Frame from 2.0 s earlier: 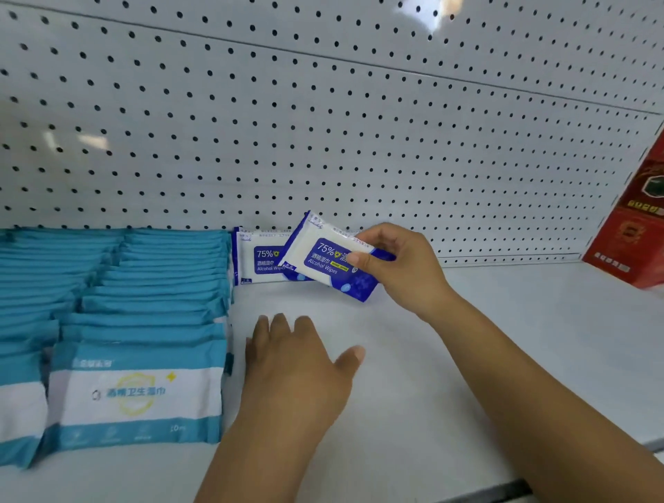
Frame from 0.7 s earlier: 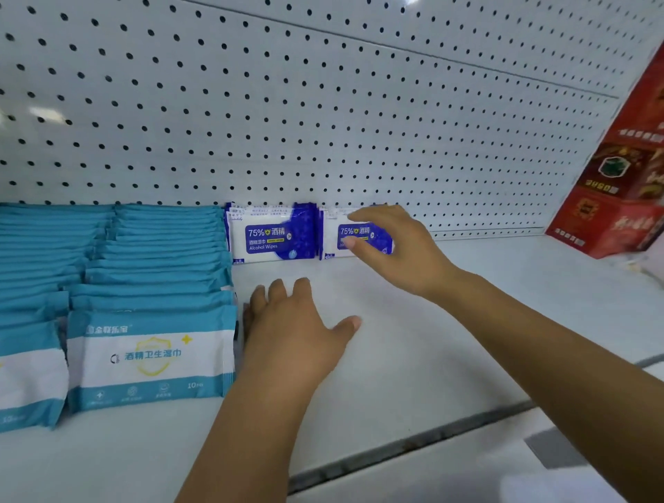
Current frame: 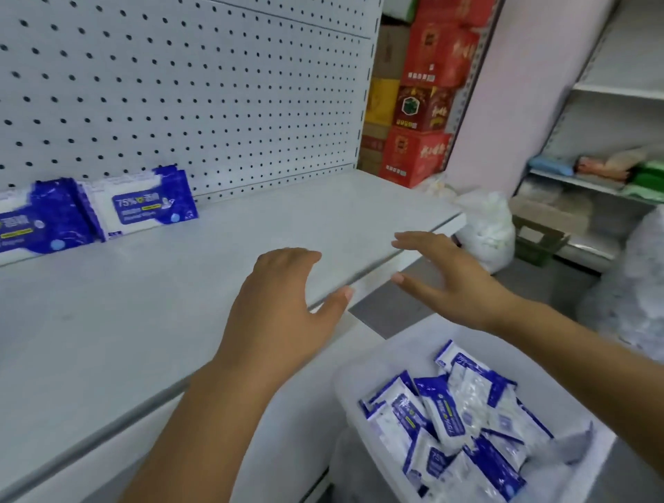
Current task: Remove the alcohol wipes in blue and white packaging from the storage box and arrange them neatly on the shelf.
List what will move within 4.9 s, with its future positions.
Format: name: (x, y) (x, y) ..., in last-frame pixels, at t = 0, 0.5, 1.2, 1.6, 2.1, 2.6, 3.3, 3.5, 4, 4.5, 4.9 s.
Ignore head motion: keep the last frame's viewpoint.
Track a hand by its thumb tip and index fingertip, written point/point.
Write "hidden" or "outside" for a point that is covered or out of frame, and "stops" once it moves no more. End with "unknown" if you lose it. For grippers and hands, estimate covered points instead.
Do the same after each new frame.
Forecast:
blue and white alcohol wipes pack: (444, 410) (444, 410) (426, 407) (414, 412) (462, 352) (429, 266) (227, 245) (208, 226) (140, 211) (137, 202) (119, 193)
blue and white alcohol wipes pack: (402, 408) (402, 408) (402, 408) (402, 408) (440, 338) (404, 243) (148, 196) (46, 216) (4, 243) (31, 245) (79, 238)
left hand: (348, 284)/(322, 248) (422, 379)/(402, 353) (380, 382)/(357, 347) (382, 385)/(360, 350) (433, 345)/(408, 316) (413, 268)/(397, 249) (170, 205)/(160, 217) (68, 208)/(64, 221) (30, 244)/(20, 250) (45, 244)/(33, 246) (85, 240)/(63, 241)
right hand: (396, 277)/(392, 244) (452, 376)/(456, 383) (419, 401)/(436, 388) (405, 405)/(418, 384) (453, 341)/(454, 337) (435, 251)/(421, 240) (242, 234)/(247, 225) (219, 219)/(230, 212) (157, 208)/(166, 199) (148, 203)/(173, 180) (127, 175)/(130, 198)

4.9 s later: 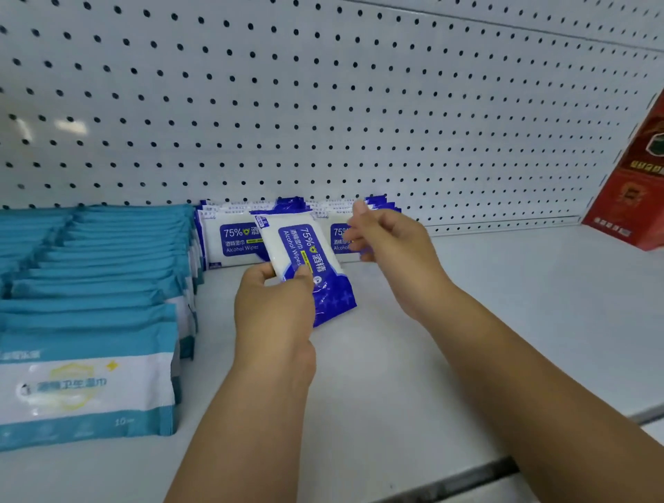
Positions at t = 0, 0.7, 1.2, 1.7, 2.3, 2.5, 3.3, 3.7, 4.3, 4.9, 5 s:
blue and white alcohol wipes pack: (306, 264) (324, 240) (268, 239) (257, 241) (264, 239) stops
left hand: (308, 264)/(289, 260) (335, 325)/(295, 286) (324, 332)/(290, 293) (324, 331)/(291, 291) (357, 313)/(324, 279) (448, 330)/(409, 283) outside outside outside outside outside
right hand: (359, 207)/(350, 228) (334, 227)/(337, 215) (255, 238)/(262, 220) (240, 235)/(249, 204) (408, 270)/(408, 247) (510, 307)/(506, 277) outside outside outside outside outside

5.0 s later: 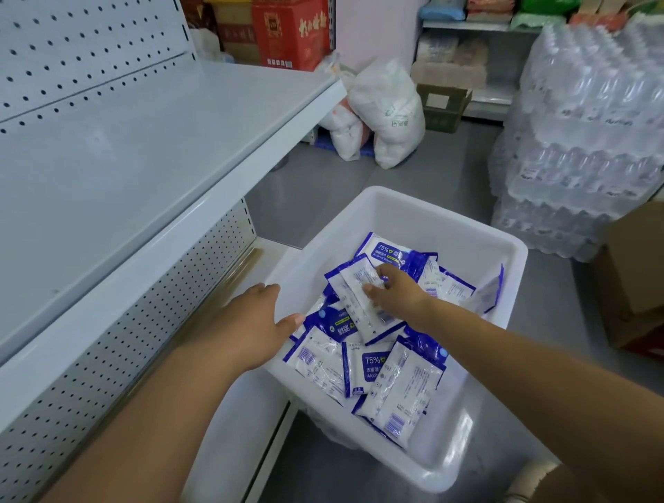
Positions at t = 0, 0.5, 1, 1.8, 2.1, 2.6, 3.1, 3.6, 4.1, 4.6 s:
blue and white alcohol wipes pack: (365, 299) (369, 208) (220, 37) outside outside outside outside outside outside outside
blue and white alcohol wipes pack: (337, 322) (322, 278) (110, 171) outside outside outside outside outside outside outside
left hand: (303, 308)/(279, 278) (321, 230)/(301, 218) (87, 165)/(97, 175) outside outside outside outside outside outside outside
right hand: (364, 282)/(370, 271) (377, 187)/(363, 179) outside outside outside outside outside outside outside outside

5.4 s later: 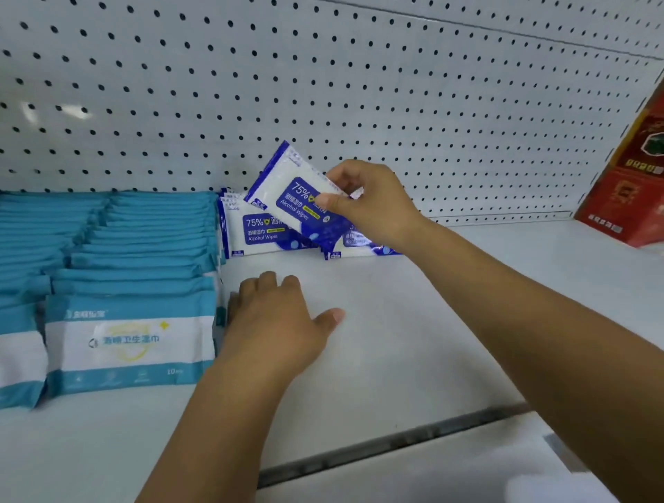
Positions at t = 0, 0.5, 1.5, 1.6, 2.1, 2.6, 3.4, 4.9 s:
blue and white alcohol wipes pack: (301, 199) (273, 232) (267, 230) stops
blue and white alcohol wipes pack: hidden hidden outside outside outside outside outside (625, 347)
left hand: (341, 303)/(294, 283) (325, 305)/(289, 272) (436, 296)/(396, 264) (497, 316)/(454, 278) outside outside/(533, 454) outside/(528, 457) (623, 349)/(645, 367)
right hand: (318, 198)/(324, 190) (272, 224)/(278, 208) (476, 275)/(477, 235) (537, 297)/(535, 256) outside outside outside outside

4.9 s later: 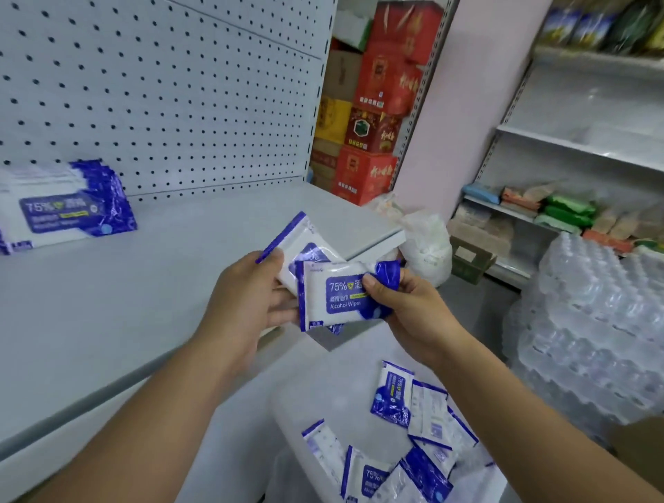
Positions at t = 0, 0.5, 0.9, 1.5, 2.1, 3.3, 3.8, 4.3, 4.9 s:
blue and white alcohol wipes pack: (348, 292) (212, 248) (71, 231) outside outside hidden hidden hidden hidden
blue and white alcohol wipes pack: (308, 259) (150, 243) outside hidden outside outside outside outside outside
left hand: (280, 256)/(295, 264) (182, 249)/(167, 232) outside outside outside outside outside outside (329, 299)/(310, 254)
right hand: (366, 283)/(361, 283) (236, 241)/(258, 234) (122, 229)/(136, 222) outside outside outside outside (50, 231)/(55, 179) (358, 291)/(363, 257)

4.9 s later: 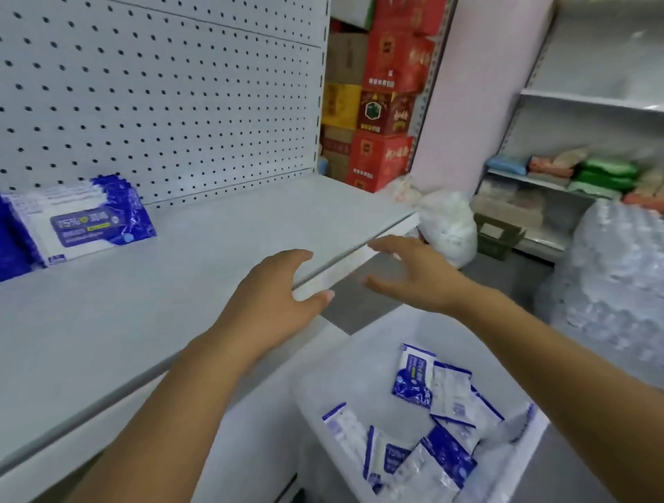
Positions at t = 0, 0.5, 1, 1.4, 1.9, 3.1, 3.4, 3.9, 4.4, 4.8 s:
blue and white alcohol wipes pack: (452, 392) (452, 392) (450, 392) (448, 365) (408, 367) (359, 242) (265, 254) (196, 239) (149, 257) (128, 254)
blue and white alcohol wipes pack: (415, 375) (415, 375) (415, 375) (415, 375) (415, 375) (306, 258) (237, 238) (132, 210) (51, 208) (37, 216)
left hand: (333, 289)/(313, 246) (370, 381)/(344, 329) (363, 414)/(326, 346) (365, 419)/(326, 347) (365, 414)/(325, 345) (308, 232)/(315, 252) (236, 204)/(267, 233) (171, 212)/(182, 211) (105, 202)/(125, 220) (121, 244)/(94, 221)
right hand: (364, 279)/(368, 244) (450, 369)/(458, 357) (437, 395)/(463, 387) (447, 366)/(461, 372) (405, 364)/(423, 377) (372, 236)/(366, 234) (269, 245)/(255, 234) (224, 237)/(235, 234) (172, 241)/(186, 246) (156, 225)/(179, 224)

